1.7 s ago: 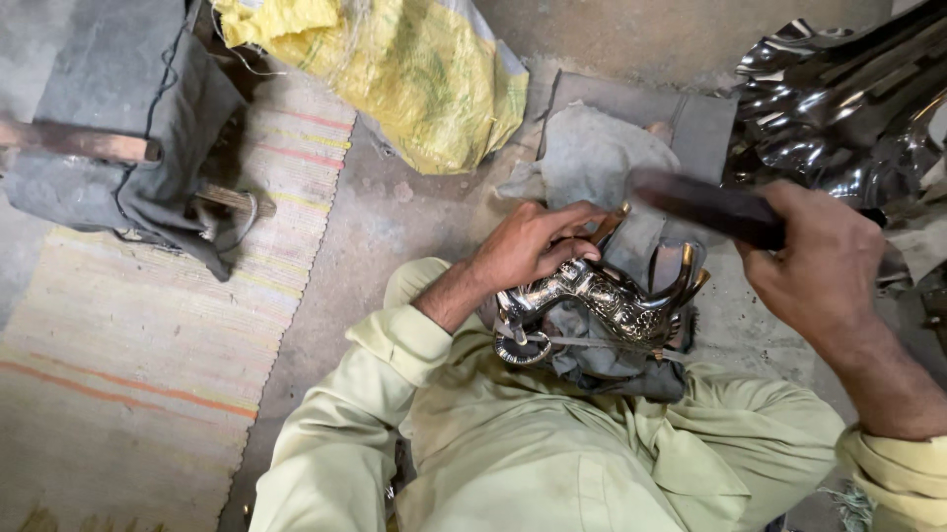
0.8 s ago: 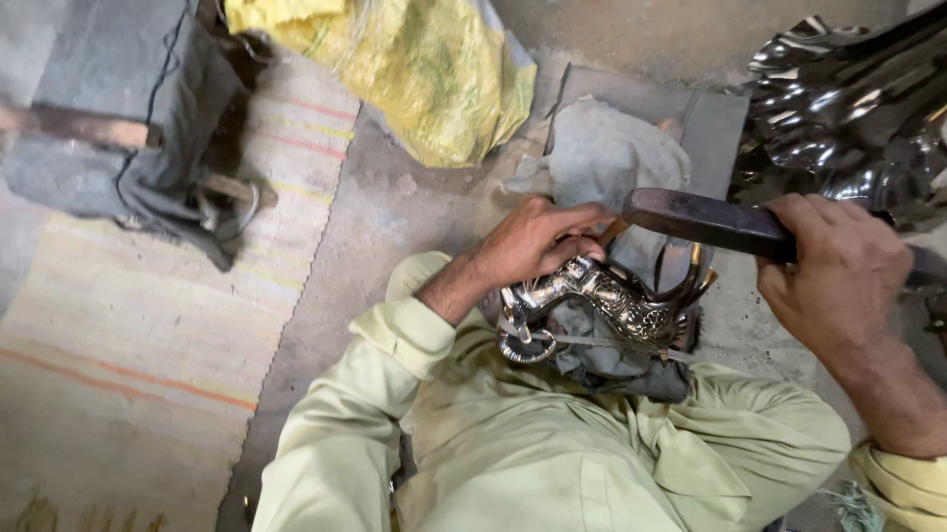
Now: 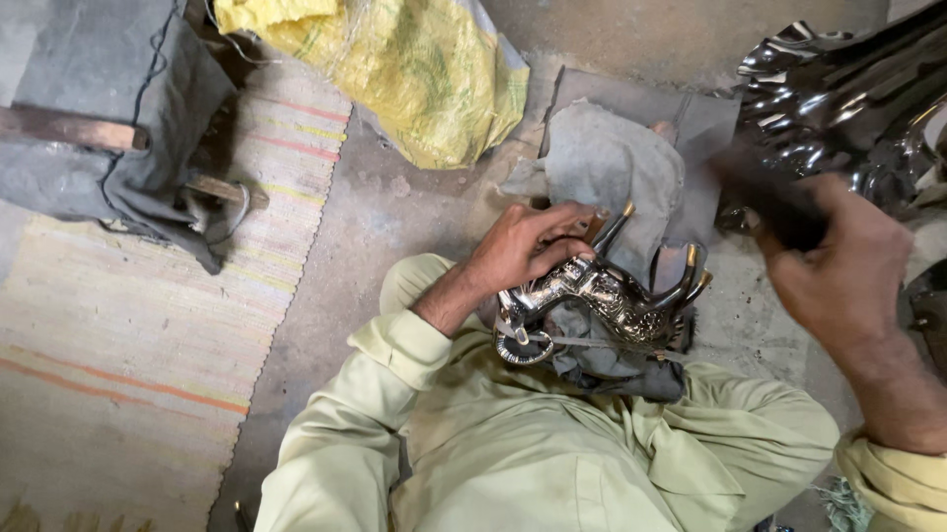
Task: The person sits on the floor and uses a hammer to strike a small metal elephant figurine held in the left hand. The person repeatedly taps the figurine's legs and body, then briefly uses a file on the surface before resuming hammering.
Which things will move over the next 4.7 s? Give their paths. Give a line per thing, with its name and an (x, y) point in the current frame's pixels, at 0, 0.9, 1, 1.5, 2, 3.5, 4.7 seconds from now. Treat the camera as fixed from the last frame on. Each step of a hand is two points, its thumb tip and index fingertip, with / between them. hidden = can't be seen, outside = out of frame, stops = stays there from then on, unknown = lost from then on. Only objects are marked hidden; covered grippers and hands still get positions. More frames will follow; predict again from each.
dark wooden mallet stick: (784, 204) (788, 185) (760, 219) (765, 232) (733, 233) (741, 181) (737, 185)
small metal chisel punch: (593, 231) (600, 229) (597, 234) (586, 229) (585, 215) (578, 217) (576, 222)
left hand: (589, 253)/(597, 211) (586, 250)/(599, 212) (585, 250)/(598, 212) (578, 240)/(590, 208) (582, 240)/(583, 202) (578, 247)/(577, 208) (578, 246)/(570, 205)
right hand: (761, 223)/(786, 201) (764, 226)/(772, 195) (769, 236)/(771, 201) (768, 252)/(769, 212) (715, 260)/(732, 223) (737, 206)/(731, 159) (735, 209)/(727, 170)

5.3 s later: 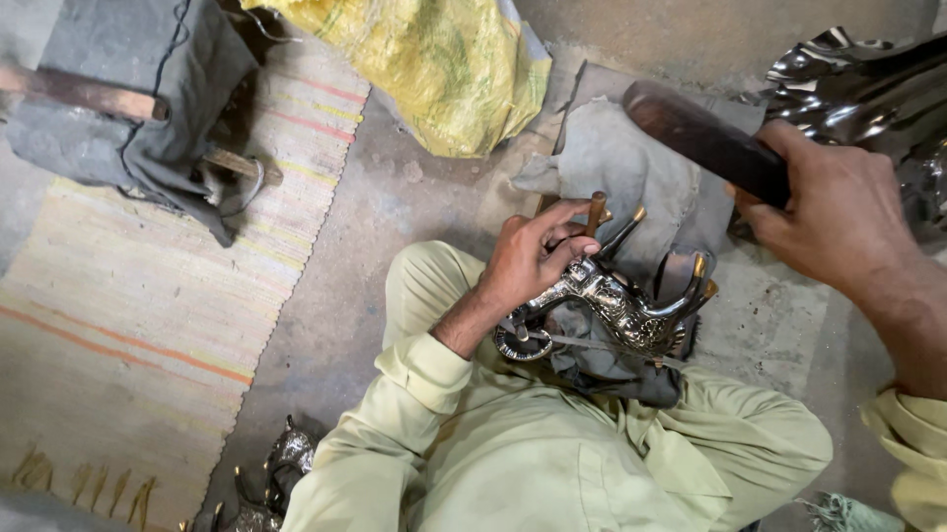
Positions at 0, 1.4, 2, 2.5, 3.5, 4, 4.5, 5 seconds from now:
dark wooden mallet stick: (747, 166) (763, 207) (749, 210) (752, 209) (788, 211) (778, 189) (776, 239) (733, 393)
small metal chisel punch: (593, 217) (594, 223) (597, 226) (597, 228) (600, 227) (602, 228) (553, 206) (486, 217)
left hand: (593, 244)/(591, 200) (593, 248)/(589, 208) (594, 249)/(592, 208) (597, 253)/(594, 212) (599, 254)/(595, 210) (601, 254)/(599, 211) (570, 232)/(565, 202) (496, 222)/(507, 223)
right hand: (749, 213)/(748, 170) (770, 231)/(772, 193) (753, 222)/(757, 181) (764, 240)/(759, 193) (757, 231)/(763, 192) (760, 228)/(768, 192) (772, 276)/(780, 238) (701, 410)/(703, 390)

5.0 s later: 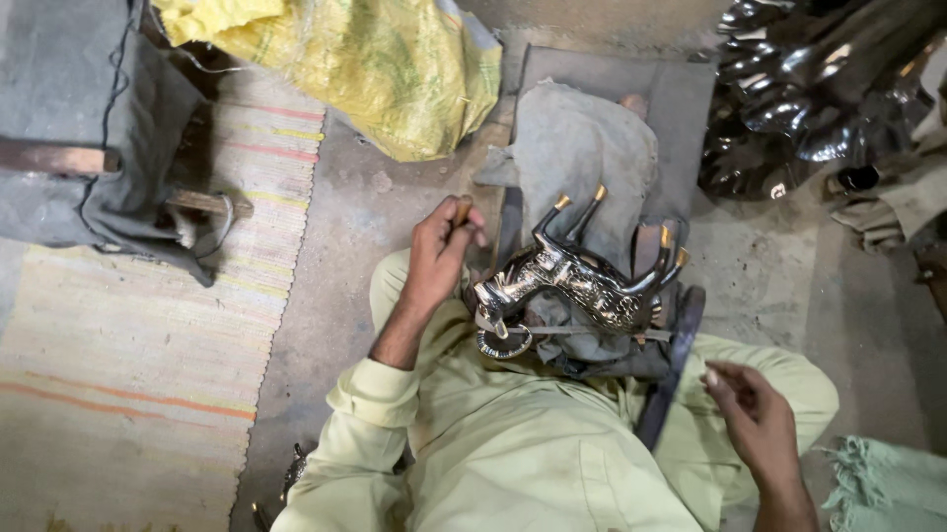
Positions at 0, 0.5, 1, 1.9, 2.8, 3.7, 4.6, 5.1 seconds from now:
small metal chisel punch: (460, 216) (490, 206) (579, 312) outside stops
engraved metal animal figurine: (580, 281) (580, 281) (580, 281) (558, 255) (558, 261) (560, 263) (569, 270) (566, 272)
thin metal file tool: hidden hidden hidden (656, 329) (641, 328) (644, 328) (640, 325) (637, 325)
left hand: (472, 219)/(483, 218) (499, 209)/(506, 193) (604, 388)/(629, 384) (602, 205)/(603, 192) (608, 216)/(619, 201) (613, 216)/(623, 202) (638, 240)/(638, 241) (639, 249)/(641, 229)
right hand: (706, 374)/(706, 353) (643, 316)/(653, 281) (646, 351)/(600, 352) (660, 308)/(661, 291) (653, 336)/(647, 317) (649, 341)/(653, 324) (654, 334)/(654, 317) (656, 334)/(653, 318)

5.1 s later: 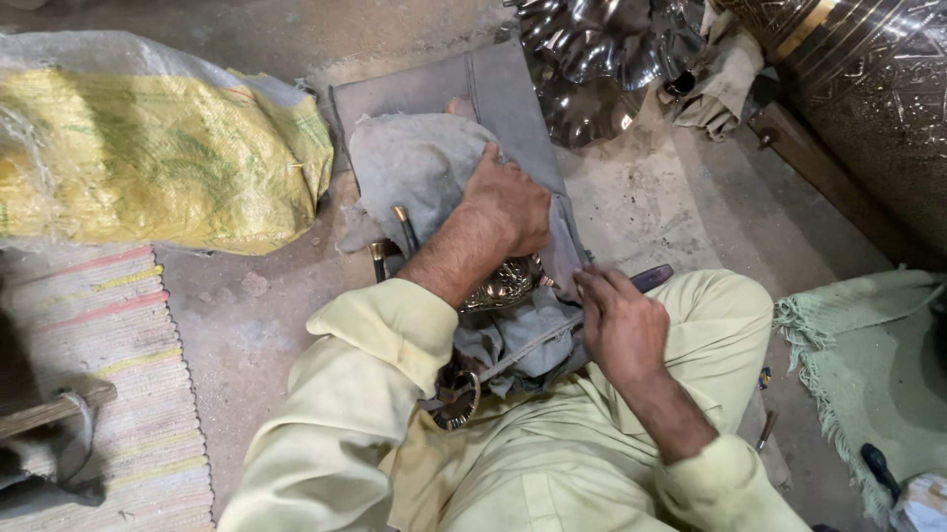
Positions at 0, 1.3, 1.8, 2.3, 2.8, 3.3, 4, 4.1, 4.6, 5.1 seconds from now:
thin metal file tool: (568, 297) (561, 295) (560, 291) (565, 296) (559, 294) (557, 296) (553, 298) (552, 294) (543, 295) (553, 298)
left hand: (536, 227)/(530, 207) (530, 219)/(522, 193) (530, 212)/(522, 194) (533, 211)/(524, 187) (530, 209)/(522, 187) (526, 213)/(516, 189) (512, 212)/(506, 191) stops
right hand: (588, 297)/(579, 284) (581, 287)/(573, 275) (581, 279)/(574, 271) (581, 282)/(572, 271) (577, 281)/(571, 274) (577, 285)/(569, 275) (569, 287)/(561, 277) (570, 288)/(562, 276) (567, 281)/(557, 272) (573, 289)/(567, 276)

